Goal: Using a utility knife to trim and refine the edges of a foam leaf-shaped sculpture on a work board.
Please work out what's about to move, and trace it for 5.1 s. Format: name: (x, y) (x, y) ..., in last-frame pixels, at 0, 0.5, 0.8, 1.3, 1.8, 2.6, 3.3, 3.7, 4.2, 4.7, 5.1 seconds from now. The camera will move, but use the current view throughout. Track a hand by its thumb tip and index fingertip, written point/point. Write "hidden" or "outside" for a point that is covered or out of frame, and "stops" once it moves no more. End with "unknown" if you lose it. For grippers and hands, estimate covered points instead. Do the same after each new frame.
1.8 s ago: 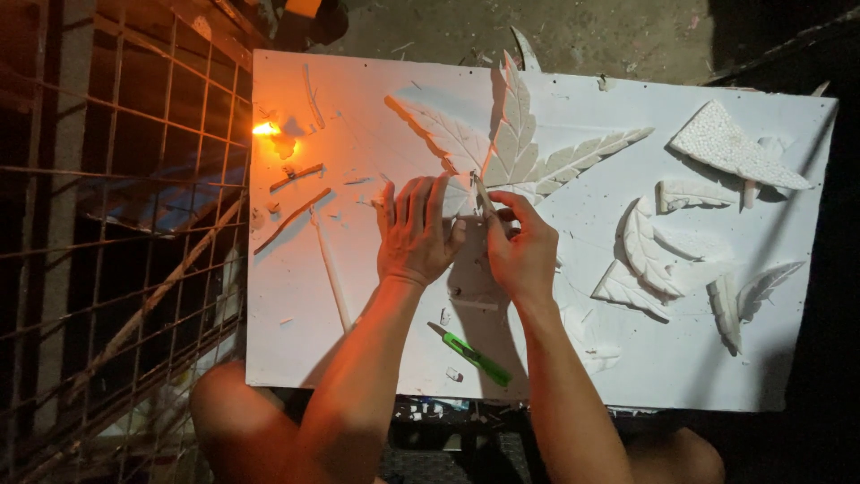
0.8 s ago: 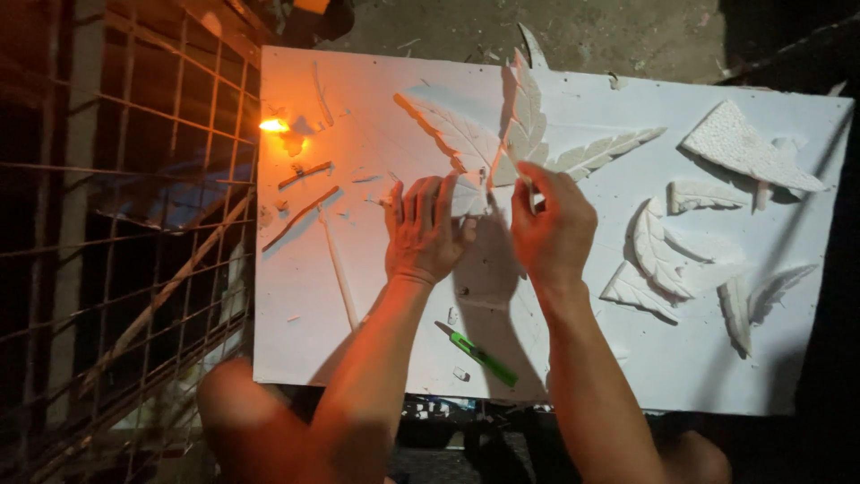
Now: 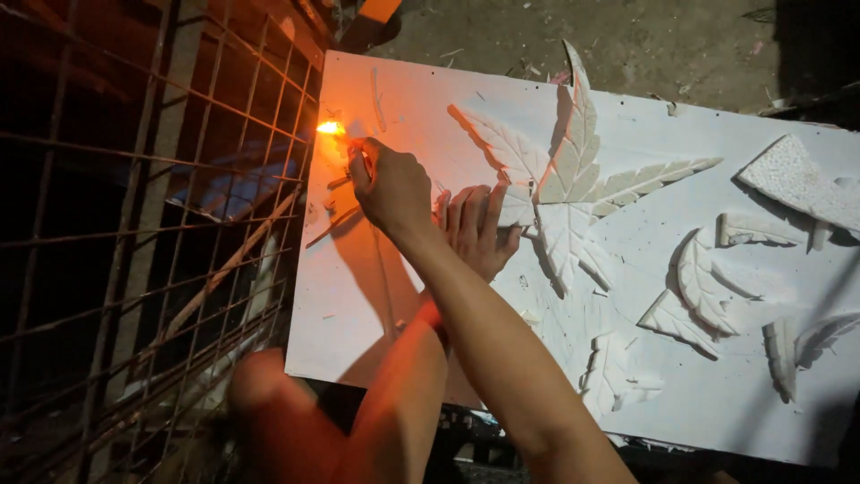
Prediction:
short glue stick: (352, 144) (351, 144) (354, 147) (573, 222) (549, 233) (553, 247) (636, 196) (610, 183) (611, 185) (603, 192) (599, 191)
left hand: (521, 222)/(505, 181) (523, 225)/(508, 181) (524, 226)/(509, 183) (517, 228)/(505, 183) (519, 226)/(503, 183) (518, 227)/(503, 183) (516, 222)/(509, 181) (517, 223)/(515, 181) (516, 223)/(526, 188) (517, 221)/(532, 201) (517, 221)/(532, 200)
right hand: (358, 154)/(355, 153) (358, 154)/(359, 151) (360, 157)/(359, 154) (582, 236)/(575, 225) (556, 242)/(549, 233) (546, 248)/(550, 234) (608, 211)/(621, 196) (585, 198)/(602, 178) (580, 195)/(599, 178) (579, 198)/(579, 190) (572, 214)/(582, 195)

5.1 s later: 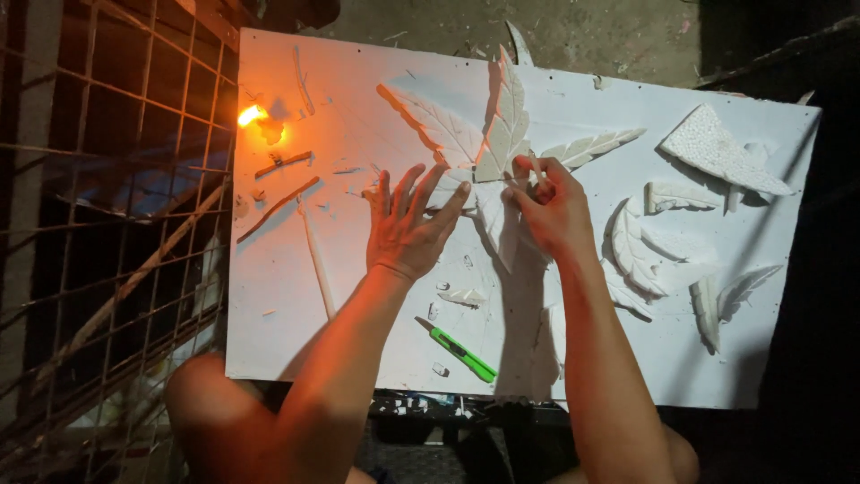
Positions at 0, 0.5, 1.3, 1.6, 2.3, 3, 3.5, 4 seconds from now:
long carved foam leaf blade: (438, 192) (436, 197) (439, 194) (439, 194) (417, 203) (427, 201) stops
left hand: (458, 204)/(469, 181) (450, 205)/(466, 185) (449, 199)/(469, 198) (454, 200)/(465, 201) (494, 274)/(490, 219) (488, 211)/(487, 200) (468, 203)/(462, 193) (465, 204)/(467, 195)

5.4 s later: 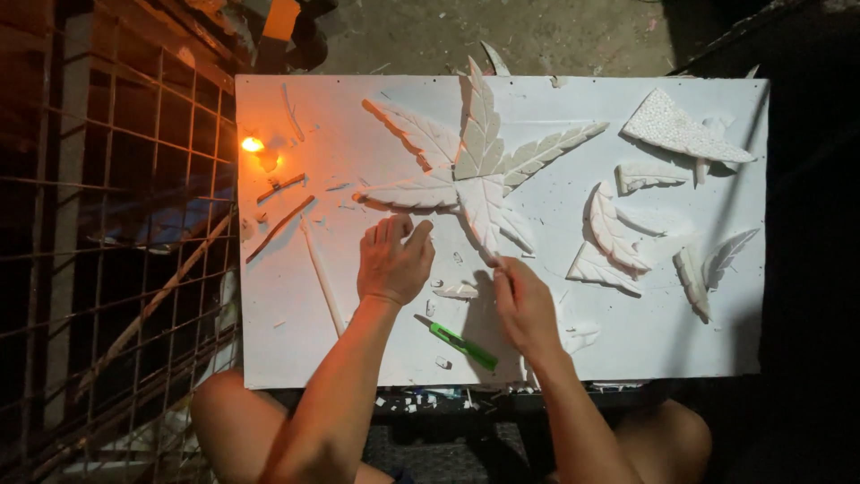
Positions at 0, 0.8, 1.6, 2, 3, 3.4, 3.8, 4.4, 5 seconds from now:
short glue stick: (496, 261) (473, 285) hidden hidden hidden hidden hidden hidden hidden
triangular carved foam leaf tip: (599, 270) (599, 270) (599, 270) (599, 270) (487, 224) (533, 187) (528, 182) (533, 185) (520, 183)
right hand: (495, 274)/(488, 269) (470, 295)/(461, 276) (380, 376)/(388, 364) (605, 306)/(616, 287) (490, 261)/(510, 235) (568, 206)/(563, 184) (564, 190)/(553, 174) (577, 222)/(592, 174) (540, 201)/(536, 173)

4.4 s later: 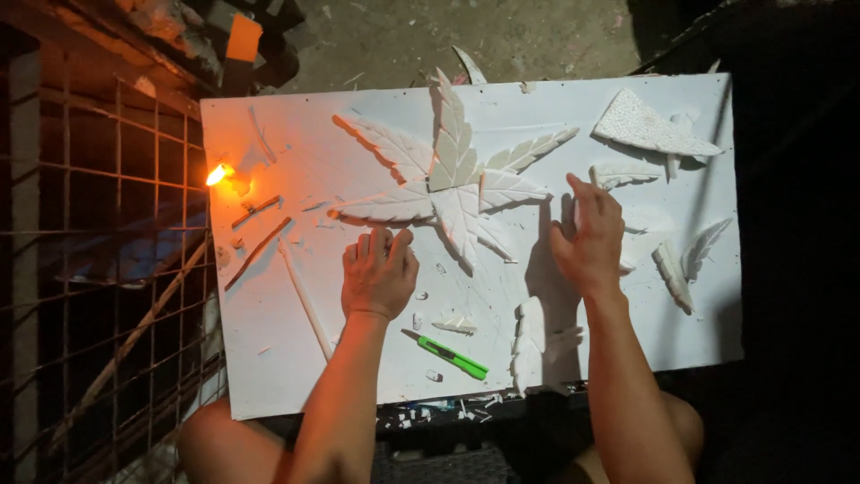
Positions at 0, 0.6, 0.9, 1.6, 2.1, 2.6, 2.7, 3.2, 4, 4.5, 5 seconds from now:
triangular carved foam leaf tip: (509, 191) (497, 190) (493, 193) (492, 193) (492, 193) (493, 194) (492, 194) (492, 191) (502, 220) (430, 243) (415, 245)
left hand: (404, 251)/(404, 245) (406, 253)/(413, 238) (416, 254)/(433, 229) (423, 255)/(441, 230) (424, 257)/(442, 231) (424, 257)/(440, 231) (424, 257)/(441, 231) (425, 256)/(444, 232) (422, 256)/(414, 257) (408, 238)/(416, 249) (393, 238)/(399, 247)
right hand: (555, 225)/(565, 178) (517, 206)/(511, 179) (516, 208)/(506, 181) (508, 207)/(503, 180) (515, 206)/(500, 180) (516, 206)/(500, 182) (516, 205)/(500, 181) (518, 203)/(501, 180) (514, 231)/(522, 198) (578, 286)/(582, 274) unknown

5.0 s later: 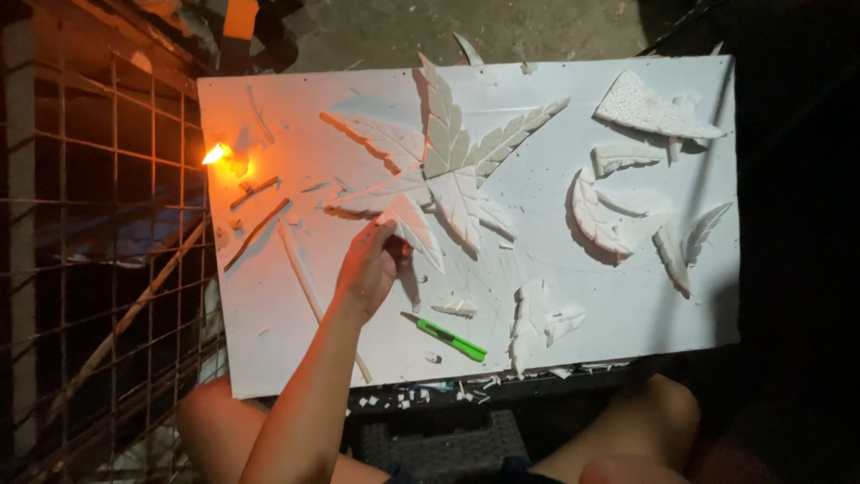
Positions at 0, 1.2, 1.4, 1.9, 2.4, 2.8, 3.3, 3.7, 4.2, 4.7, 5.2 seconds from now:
short glue stick: (363, 368) (340, 344) (348, 355) (421, 298) (231, 193) (222, 177) (220, 173) (219, 171) (226, 163) (454, 211) (452, 234)
triangular carved foam leaf tip: (413, 227) (376, 215) (395, 227) (408, 237) (418, 238) (416, 238) (419, 238) (421, 237) (423, 236) (419, 254) (422, 258)
left hand: (391, 220)/(396, 229) (345, 217)/(350, 217) (366, 226)/(374, 228) (386, 234)/(390, 230) (398, 233)/(391, 227) (397, 229)/(393, 223) (401, 230)/(396, 225) (402, 231)/(399, 225) (408, 236)/(401, 233) (415, 251)/(408, 236) (417, 255)/(411, 242)

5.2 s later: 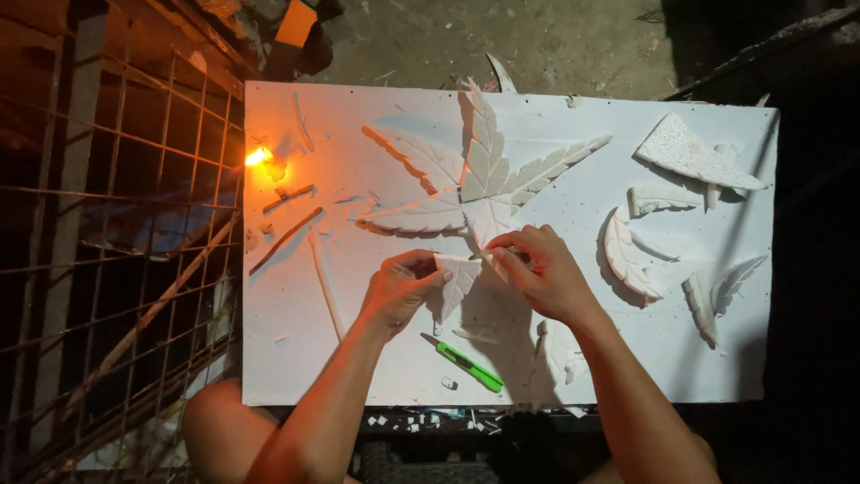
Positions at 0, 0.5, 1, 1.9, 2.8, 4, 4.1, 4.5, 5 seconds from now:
short glue stick: (494, 259) (493, 260) (494, 262) (487, 242) (269, 153) (459, 250) (459, 250) (458, 250) (469, 233)
left hand: (452, 274)/(445, 260) (452, 274)/(445, 261) (450, 275)/(445, 261) (450, 270)/(442, 258) (437, 265)/(433, 255) (449, 275)/(442, 270) stops
right hand: (498, 248)/(489, 254) (498, 257)/(491, 252) (511, 257)/(495, 258) (500, 239)/(488, 240) (273, 162)/(277, 161) (472, 254)/(465, 244) (470, 258)/(464, 249) (472, 259)/(462, 249) (486, 244)/(474, 237)

